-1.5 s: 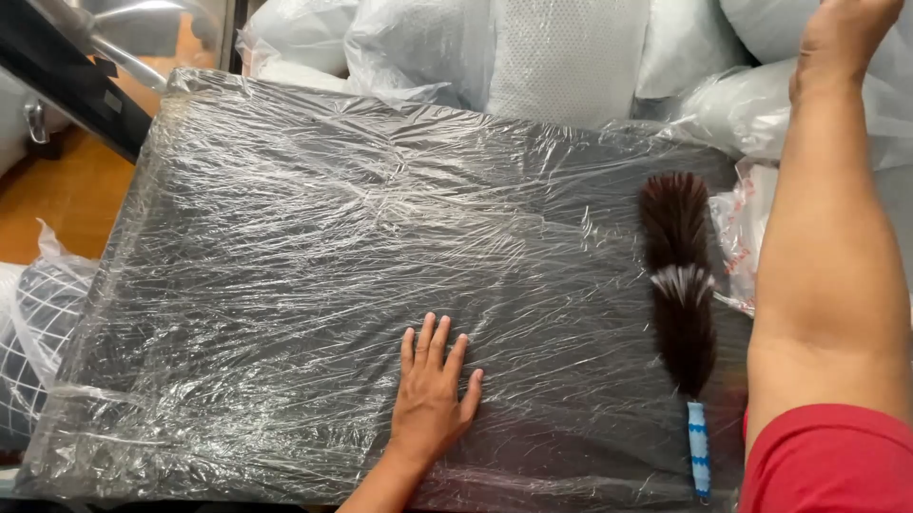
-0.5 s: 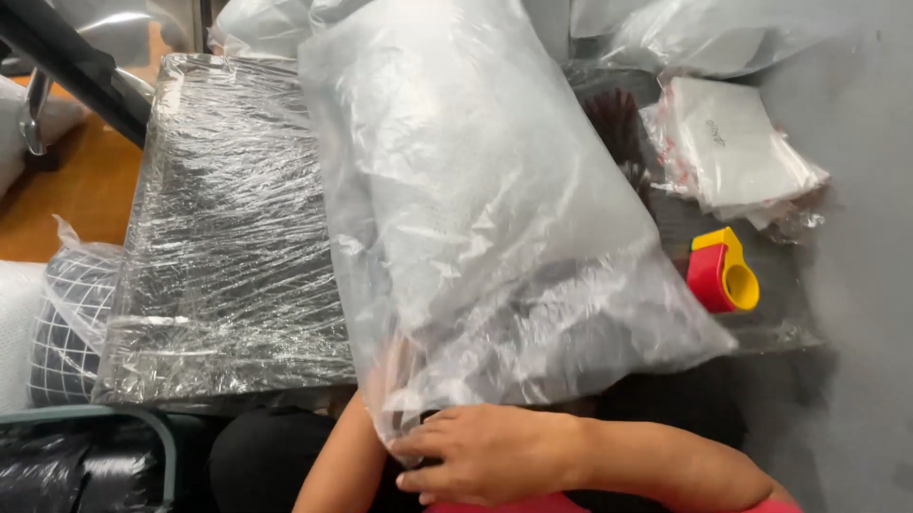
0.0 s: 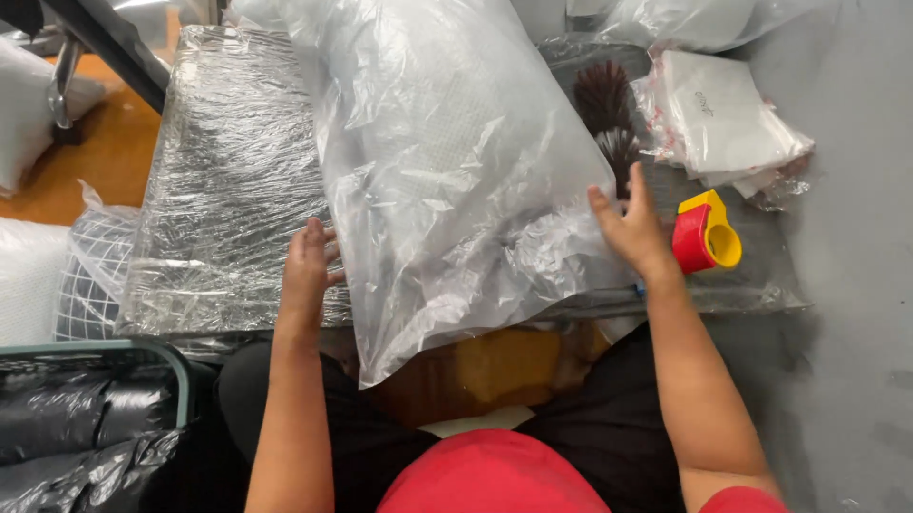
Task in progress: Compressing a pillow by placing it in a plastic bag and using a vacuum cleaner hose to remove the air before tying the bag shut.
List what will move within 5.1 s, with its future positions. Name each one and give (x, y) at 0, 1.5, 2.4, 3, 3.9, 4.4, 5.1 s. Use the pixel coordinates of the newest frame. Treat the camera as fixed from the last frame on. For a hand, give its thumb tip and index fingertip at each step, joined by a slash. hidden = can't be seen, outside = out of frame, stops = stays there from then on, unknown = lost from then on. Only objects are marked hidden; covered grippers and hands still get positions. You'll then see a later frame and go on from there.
white pillow in clear plastic bag: (449, 143) (447, 183) (456, 172) (462, 167) (473, 173) (468, 166) (474, 178)
left hand: (323, 220)/(334, 224) (329, 294)/(324, 295) (445, 345)/(440, 326) (352, 340)/(356, 319) (471, 321)/(474, 309) (471, 342)/(467, 334) (547, 352)/(542, 333)
right hand: (589, 189)/(631, 169) (551, 305)/(555, 297) (514, 299)/(519, 271) (568, 322)/(558, 309) (602, 278)/(601, 260) (568, 310)/(580, 277) (577, 330)/(583, 298)

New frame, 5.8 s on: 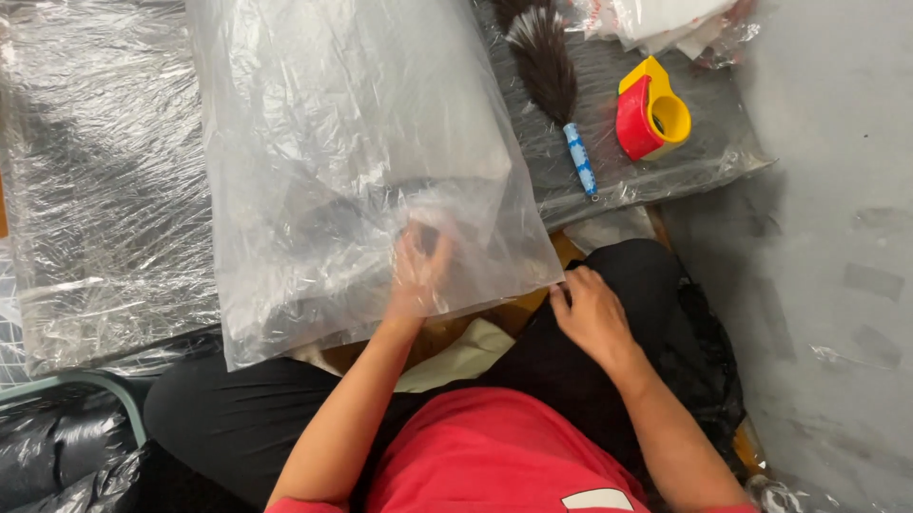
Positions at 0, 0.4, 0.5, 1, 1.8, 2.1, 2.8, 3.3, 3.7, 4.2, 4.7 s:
vacuum hose with grey nozzle: hidden hidden hidden (487, 313) (517, 268) (512, 243) (518, 235) (521, 233) (526, 233) (516, 276) (507, 262)
left hand: (449, 244)/(438, 226) (464, 257)/(425, 232) (471, 262)/(437, 232) (497, 231)/(469, 216) (486, 232)/(472, 253) (473, 265)/(470, 247) (515, 265)/(487, 243) (480, 272)/(475, 267) (509, 261)/(464, 241) (459, 272)/(475, 249) (464, 267)/(489, 246)
right hand: (553, 289)/(558, 284) (505, 270)/(515, 248) (494, 282)/(504, 260) (469, 339)/(488, 312) (497, 283)/(528, 263) (493, 252)/(516, 232) (503, 247)/(528, 227) (500, 239)/(531, 222) (508, 238)/(534, 222) (524, 287)/(526, 243) (513, 271)/(517, 230)

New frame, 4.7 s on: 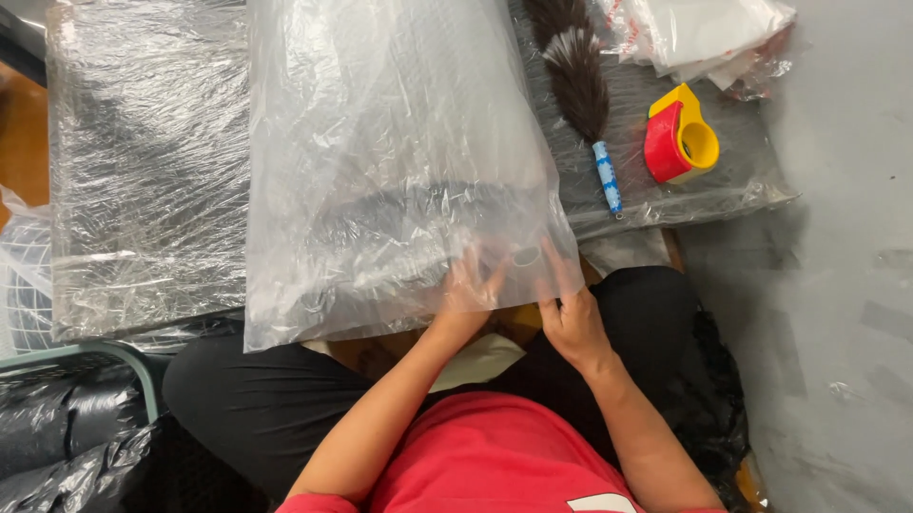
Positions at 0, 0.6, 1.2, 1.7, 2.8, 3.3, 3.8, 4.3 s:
left hand: (484, 273)/(512, 255) (521, 270)/(500, 274) (507, 268)/(517, 250) (516, 260)/(497, 277) (508, 261)/(495, 283) (497, 262)/(499, 271) (491, 262)/(507, 248) (490, 267)/(506, 254)
right hand: (537, 280)/(545, 239) (536, 271)/(546, 237) (534, 266)/(543, 241) (536, 261)/(542, 231) (527, 251)/(537, 225) (519, 245)/(536, 220) (518, 247)/(533, 232) (516, 251)/(522, 225)

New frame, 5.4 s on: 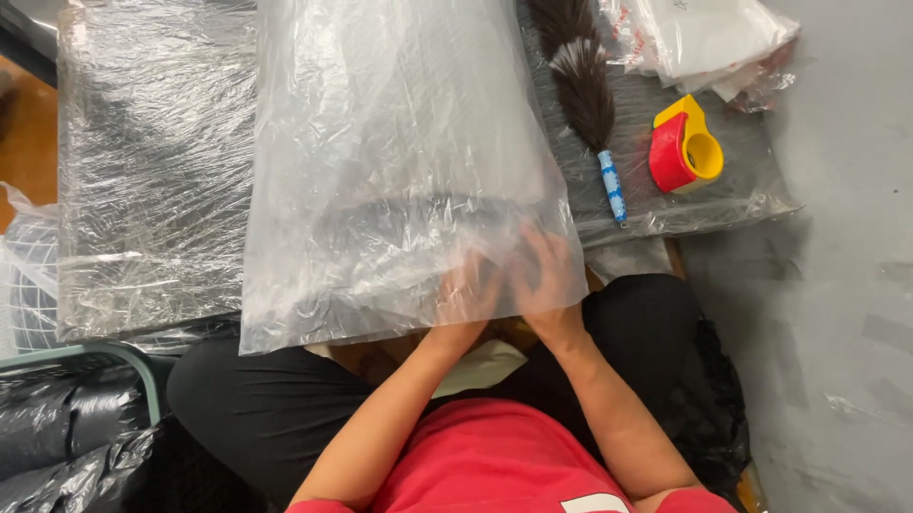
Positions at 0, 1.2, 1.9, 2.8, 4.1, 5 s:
vacuum hose with grey nozzle: (524, 265) (532, 285) (526, 282) (520, 277) (510, 258) (527, 258)
left hand: (499, 274)/(502, 260) (523, 279)/(505, 254) (527, 275)/(513, 259) (522, 274)/(508, 271) (520, 228)/(493, 235) (529, 235)/(525, 252)
right hand: (518, 257)/(525, 222) (518, 232)/(527, 229) (530, 244)/(523, 230) (554, 247)/(557, 224) (521, 272)/(542, 242) (521, 266)/(540, 251)

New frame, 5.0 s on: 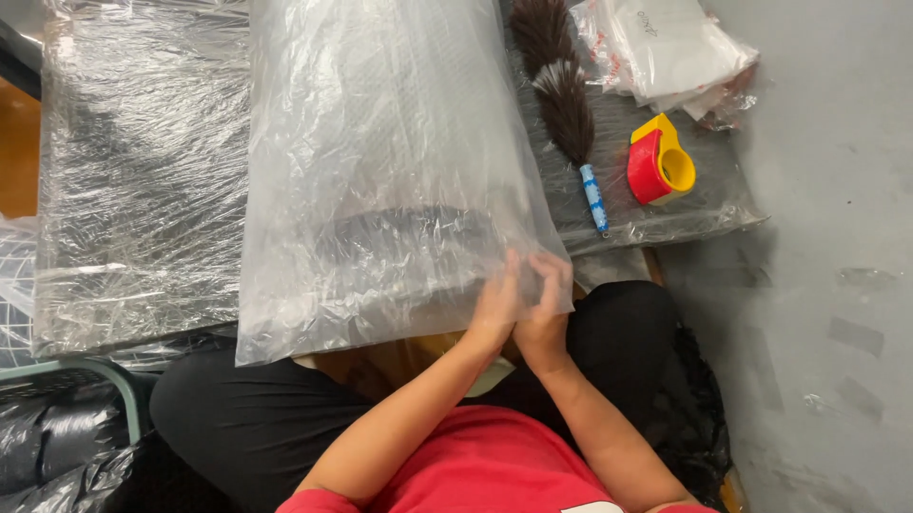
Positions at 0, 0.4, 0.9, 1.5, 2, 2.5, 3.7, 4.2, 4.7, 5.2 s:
vacuum hose with grey nozzle: (519, 264) (519, 265) (516, 262) (514, 247) (516, 245) (511, 244) (511, 268) (505, 270) (505, 274) (501, 280)
left hand: (522, 241)/(516, 259) (519, 239)/(523, 258) (512, 271)/(508, 244) (526, 283)/(518, 263) (580, 295)/(535, 247) (533, 276)/(529, 270) (376, 256)/(338, 263) (371, 263)/(367, 258) (422, 276)/(399, 258) (411, 246)/(401, 261)
right hand: (513, 271)/(532, 257) (514, 289)/(526, 255) (613, 197)/(588, 206) (493, 247)/(492, 240) (509, 256)/(503, 241) (514, 214)/(492, 226) (478, 242)/(484, 223) (476, 264)/(479, 234) (475, 267)/(479, 238) (467, 269)/(476, 241)

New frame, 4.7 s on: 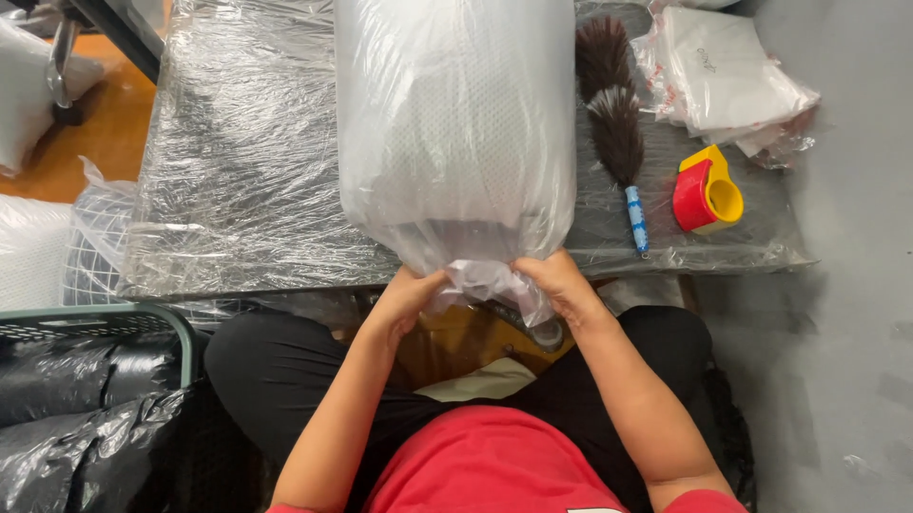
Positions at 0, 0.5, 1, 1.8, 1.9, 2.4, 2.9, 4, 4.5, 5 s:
vacuum hose with grey nozzle: (538, 278) (534, 282) (526, 289) (503, 292) (503, 291) (497, 294) (505, 292) (505, 301) (508, 309) (501, 310)
left hand: (461, 264)/(441, 249) (457, 232)/(443, 251) (487, 275)/(469, 261) (481, 279)/(471, 278) (477, 282)/(468, 281) (467, 295)/(447, 268) (445, 230)/(429, 237) (491, 307)/(463, 271) (507, 337)/(486, 286) (495, 362)/(471, 303)
right hand: (510, 267)/(517, 242) (503, 267)/(514, 243) (491, 252)/(502, 237) (441, 260)/(462, 227) (434, 262)/(459, 226) (435, 246)/(462, 218) (434, 250)/(463, 215) (447, 260)/(460, 234) (465, 254)/(472, 255) (466, 256)/(475, 262)

